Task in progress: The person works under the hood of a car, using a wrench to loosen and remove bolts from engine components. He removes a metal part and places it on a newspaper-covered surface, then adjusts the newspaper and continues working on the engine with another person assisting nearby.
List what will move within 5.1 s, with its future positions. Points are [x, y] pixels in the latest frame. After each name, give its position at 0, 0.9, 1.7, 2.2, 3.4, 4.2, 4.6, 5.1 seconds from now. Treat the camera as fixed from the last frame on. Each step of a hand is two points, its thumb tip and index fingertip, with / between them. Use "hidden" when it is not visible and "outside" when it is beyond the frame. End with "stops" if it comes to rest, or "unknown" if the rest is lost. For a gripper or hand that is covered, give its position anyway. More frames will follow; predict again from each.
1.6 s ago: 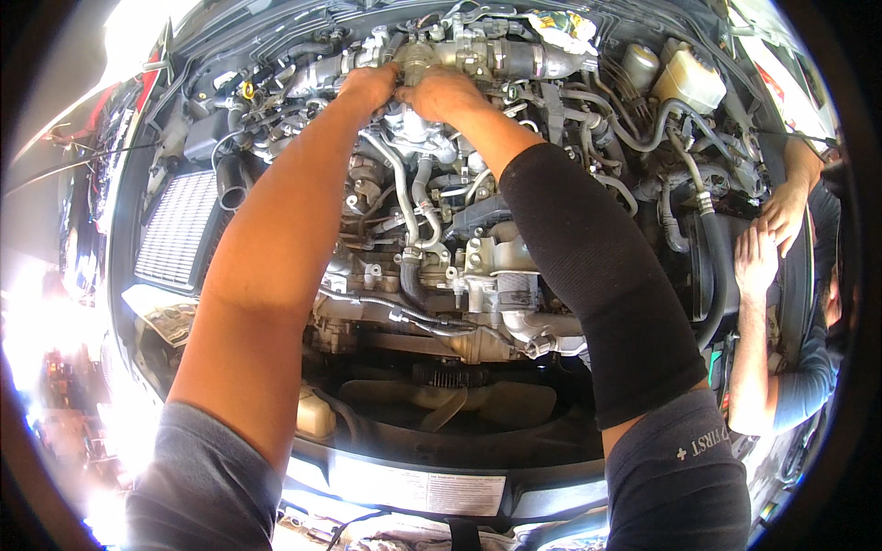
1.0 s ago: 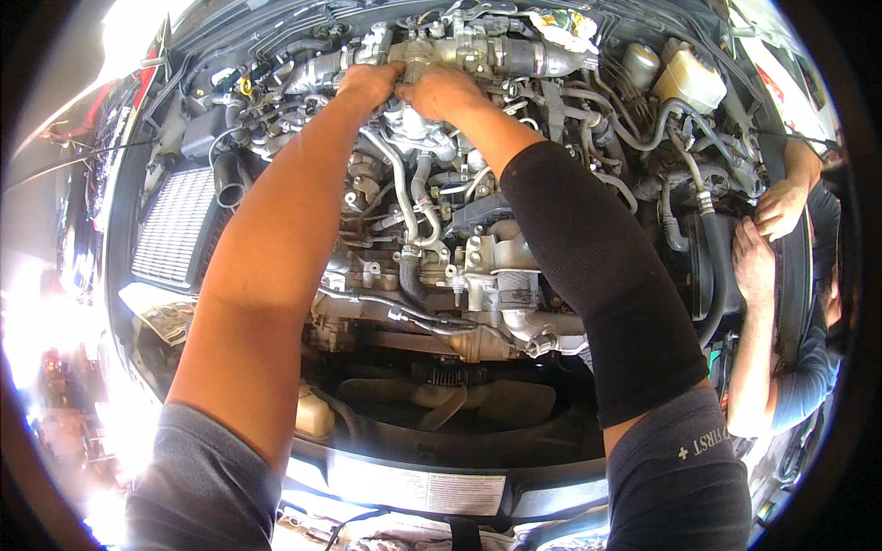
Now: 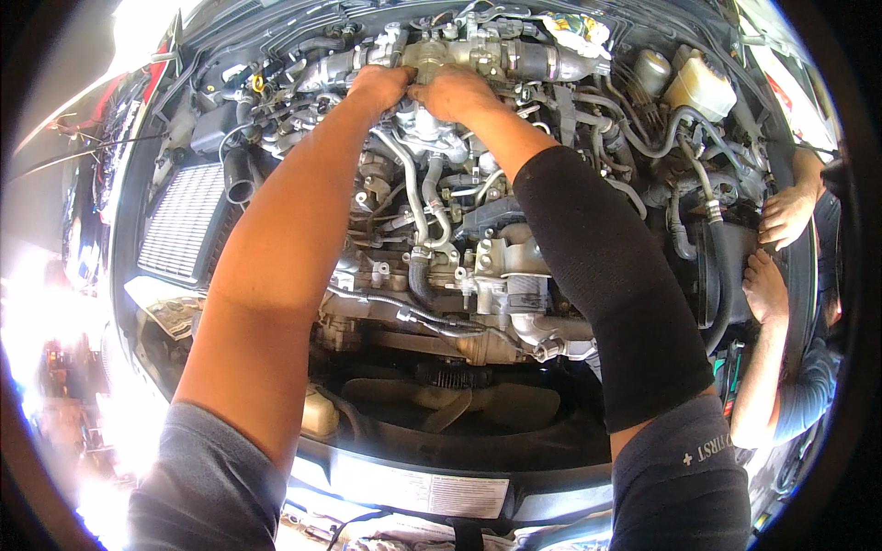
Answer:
curved metal pipe with flanges: [429, 66] [422, 52] [402, 108] [516, 446] outside outside outside outside
socket wrench with long chrome socket: hidden hidden [335, 59] [320, 206] hidden outside outside outside
left hand: [414, 72]/[398, 95] [400, 17]/[403, 32] [351, 83]/[369, 84] [375, 416]/[414, 376] unknown
right hand: [409, 91]/[440, 86] [397, 38]/[441, 41] [375, 94]/[394, 88] [533, 454]/[488, 377] unknown

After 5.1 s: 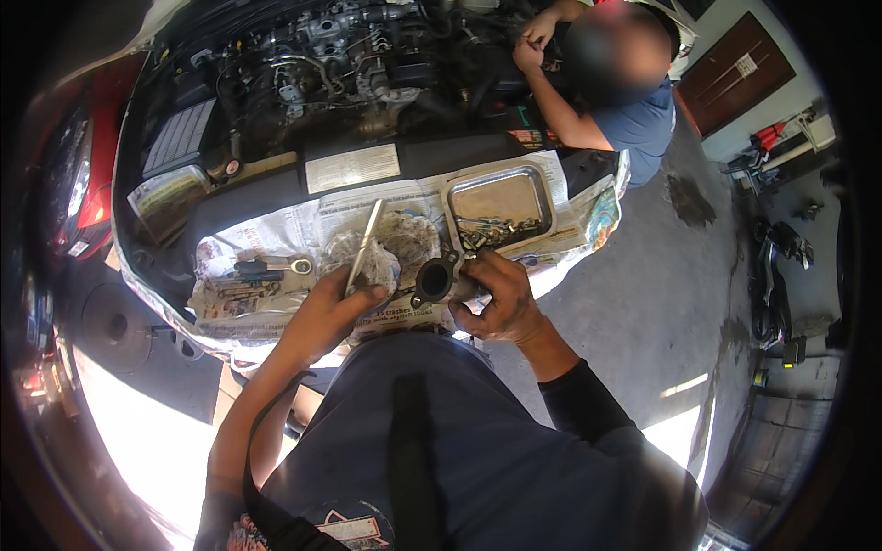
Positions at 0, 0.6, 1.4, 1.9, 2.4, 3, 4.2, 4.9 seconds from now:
curved metal pipe with flanges: [452, 281] [440, 299] [452, 256] [421, 243] [404, 273] [360, 283] [346, 295] [365, 303]
socket wrench with long chrome socket: [365, 247] [403, 237] [366, 258] [396, 247] [377, 260] [325, 284] [309, 299] [322, 264]
left hand: [378, 292]/[373, 296] [408, 294]/[394, 280] [373, 294]/[372, 301] [422, 279]/[413, 277] [410, 303]/[377, 280] [364, 310]/[355, 295] [343, 316]/[344, 303] [338, 287]/[342, 283]
right hand: [460, 300]/[466, 271] [446, 321]/[448, 280] [465, 248]/[453, 255] [448, 230]/[420, 239] [403, 285]/[395, 280] [431, 246]/[426, 240] [459, 225]/[461, 203] [390, 293]/[360, 276]

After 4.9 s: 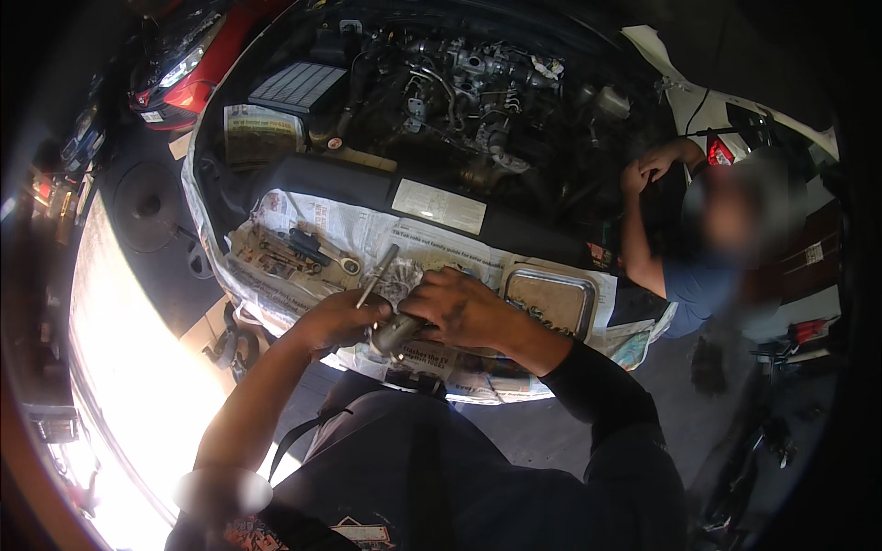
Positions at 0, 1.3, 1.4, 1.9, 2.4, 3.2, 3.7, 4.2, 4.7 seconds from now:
curved metal pipe with flanges: [395, 331] [450, 240] [453, 243] [453, 258] [420, 293] [427, 304] [424, 303] [419, 289] [493, 129]
socket wrench with long chrome socket: [376, 277] [322, 299] [324, 302] [319, 273] [377, 230] [374, 248] [348, 235] [338, 224] [315, 259]
left hand: [382, 306]/[383, 303] [333, 337]/[316, 311] [332, 338]/[317, 311] [337, 313]/[326, 292] [381, 290]/[375, 247] [379, 308]/[374, 258] [368, 281]/[375, 273] [351, 254]/[356, 267] [306, 281]/[300, 271]
right hand: [422, 334]/[404, 307] [443, 235]/[444, 232] [453, 237]/[449, 237] [463, 248]/[443, 260] [424, 285]/[408, 285] [439, 290]/[406, 298] [443, 289]/[400, 302] [430, 280]/[408, 282] [479, 116]/[499, 126]

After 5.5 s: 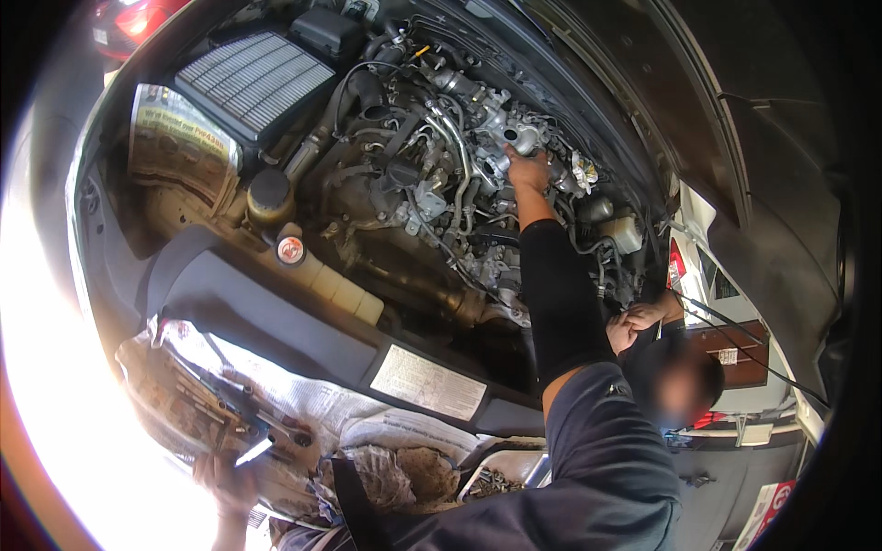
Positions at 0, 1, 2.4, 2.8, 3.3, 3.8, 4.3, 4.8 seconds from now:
curved metal pipe with flanges: [522, 142] [442, 387] [120, 409] [120, 409] [120, 409] hidden hidden hidden
socket wrench with long chrome socket: [252, 453] [260, 444] outside [191, 538] [130, 472] [188, 427] [183, 408] [190, 406]
left hand: [241, 464]/[234, 457] [255, 450]/[241, 434] outside [200, 544]/[208, 549] [143, 479]/[140, 477] [166, 386]/[158, 384] [166, 390]/[156, 388] [171, 393]/[164, 395]
right hand: [504, 144]/[539, 151] [439, 404]/[449, 352] [143, 421]/[150, 409] [268, 481]/[273, 478] [208, 492]/[210, 483] [352, 528]/[364, 509] [392, 472]/[403, 460] [433, 447]/[443, 437]

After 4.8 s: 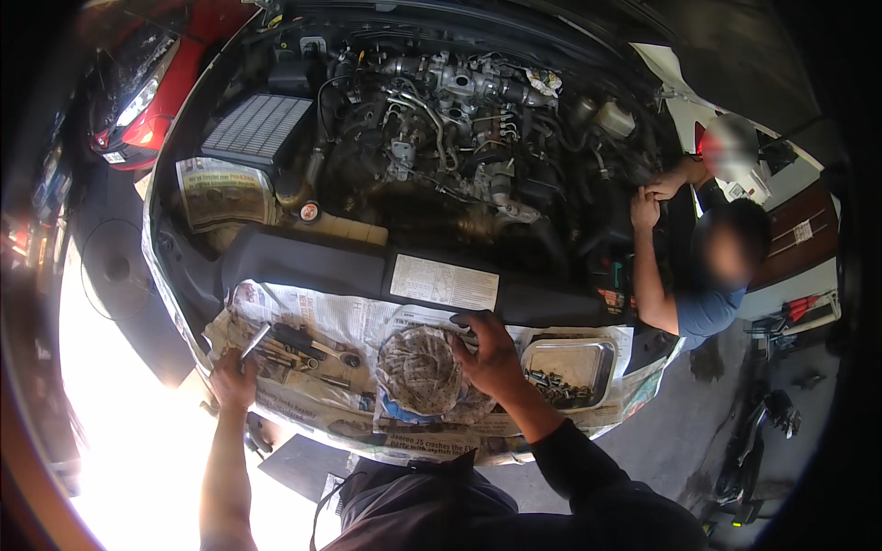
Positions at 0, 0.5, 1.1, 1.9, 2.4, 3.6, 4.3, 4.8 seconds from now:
socket wrench with long chrome socket: [255, 340] [333, 361] [332, 372] [330, 360] stops
newspaper with yellow advertisement: [225, 193] [225, 193] [225, 193] [225, 193] [225, 193] [210, 164] [322, 200] [421, 240]
left hand: [249, 356]/[243, 360] [318, 377]/[310, 364] [304, 396]/[302, 385] [314, 287]/[330, 244] [322, 286]/[333, 245] [182, 147]/[172, 150] [269, 221]/[255, 205] [398, 294]/[389, 272]
right hand: [454, 337]/[458, 323] [351, 241]/[354, 229] [341, 224]/[346, 218] [344, 220]/[352, 211] [343, 221]/[353, 216] [347, 212]/[354, 211] [351, 319]/[365, 274] [405, 307]/[395, 270]

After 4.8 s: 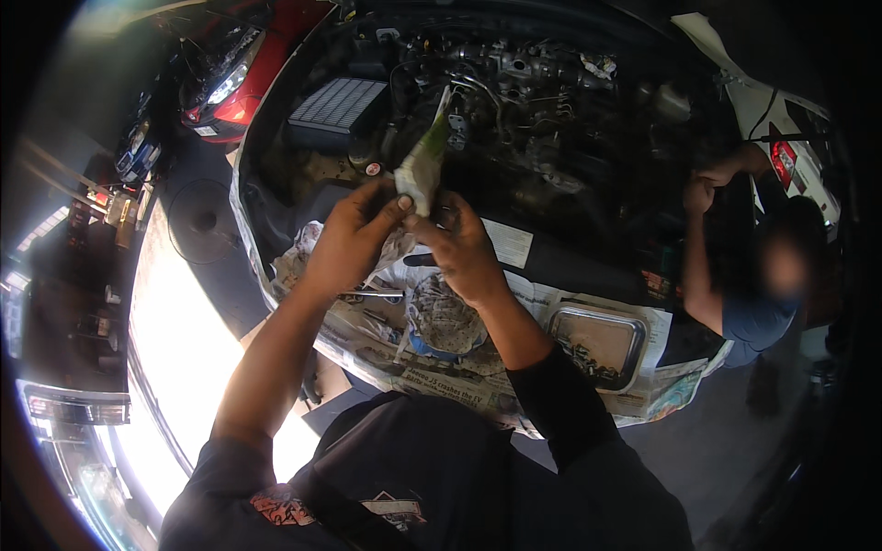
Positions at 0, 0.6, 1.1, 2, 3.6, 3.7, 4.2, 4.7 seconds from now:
newspaper with yellow advertisement: [422, 165] [437, 251] [440, 268] [435, 317] [426, 314] [424, 314] [396, 296] [323, 213]
torn piece of newspaper: hidden hidden hidden hidden hidden hidden [341, 319] [269, 358]
left hand: [406, 210]/[408, 198] [441, 326]/[433, 303] [442, 334]/[437, 318] [395, 235]/[390, 224] [397, 280]/[391, 272] [394, 280]/[390, 272] [336, 297]/[349, 295] [239, 332]/[251, 322]
right hand: [411, 220]/[416, 200] [498, 283]/[491, 276] [499, 295]/[492, 288] [481, 335]/[487, 324] [490, 332]/[497, 314] [487, 330]/[494, 311] [479, 280]/[479, 264] [405, 181]/[406, 169]

